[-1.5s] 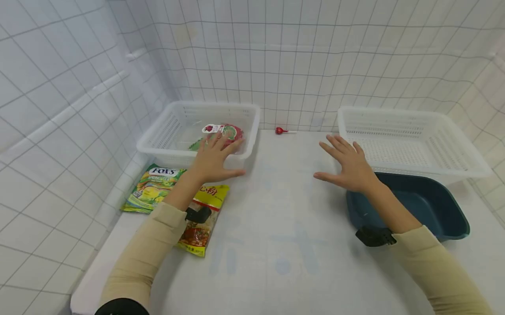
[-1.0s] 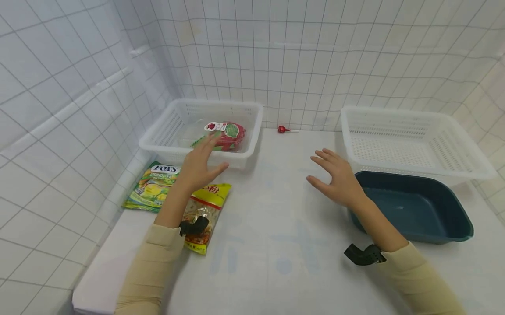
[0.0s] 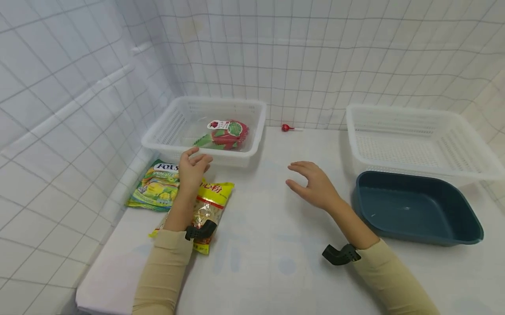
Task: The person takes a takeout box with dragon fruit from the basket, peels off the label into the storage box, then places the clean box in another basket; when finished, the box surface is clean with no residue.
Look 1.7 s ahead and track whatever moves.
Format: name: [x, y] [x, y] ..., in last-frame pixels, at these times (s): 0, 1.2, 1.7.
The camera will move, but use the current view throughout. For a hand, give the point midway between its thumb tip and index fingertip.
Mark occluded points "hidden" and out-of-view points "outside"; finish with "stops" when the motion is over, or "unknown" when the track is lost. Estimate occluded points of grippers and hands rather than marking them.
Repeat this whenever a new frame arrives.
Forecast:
right hand: [279, 175] [244, 138] [232, 127]

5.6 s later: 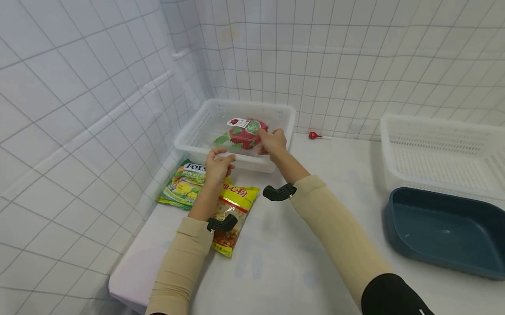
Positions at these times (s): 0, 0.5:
right hand: [258, 132] [267, 124]

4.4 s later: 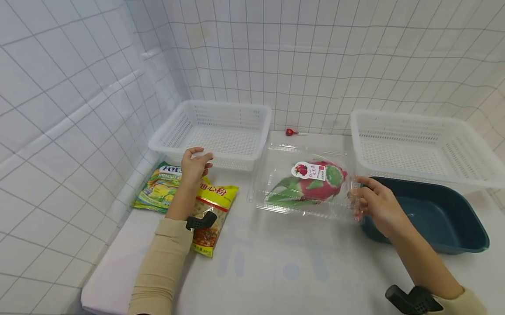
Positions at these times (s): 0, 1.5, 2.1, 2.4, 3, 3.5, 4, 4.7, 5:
clear takeout box with dragon fruit: [305, 181] [297, 212] stops
white and red fruit label: [309, 171] [301, 202] [298, 204] stops
left hand: [199, 151] [199, 151] [201, 151] [213, 158] [241, 186] [249, 193] [251, 198] stops
right hand: [344, 183] [332, 212] [332, 214] [332, 215] [335, 205] [312, 198] [306, 201] [304, 201] [301, 200]

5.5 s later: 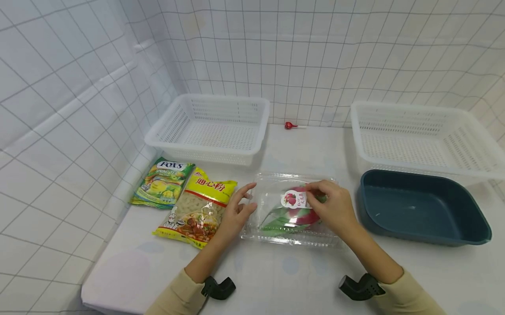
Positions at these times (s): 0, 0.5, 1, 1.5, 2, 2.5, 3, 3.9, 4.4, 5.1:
white and red fruit label: [296, 199] [297, 195] [303, 188] [322, 181] [343, 183] [362, 189] [379, 195] [380, 210] [381, 214] [380, 216]
right hand: [298, 191] [300, 186] [308, 180] [330, 173] [351, 175] [371, 181] [390, 188] [385, 199] stops

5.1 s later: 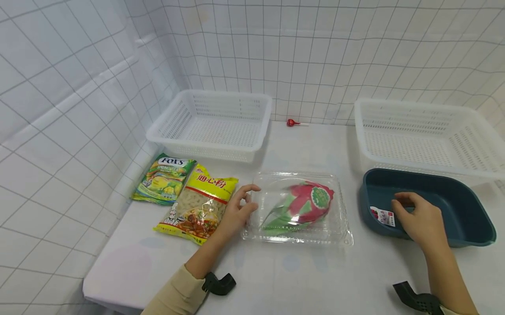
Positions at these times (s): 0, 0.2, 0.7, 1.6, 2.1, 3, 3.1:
clear takeout box with dragon fruit: [296, 207] [296, 206] [297, 208] [296, 200] [308, 178] [335, 133] [341, 130]
left hand: [250, 196] [250, 199] [250, 202] [248, 190] [253, 166] [282, 120] [288, 116]
right hand: [385, 198] [387, 198] [396, 195] [434, 173] [440, 168] stops

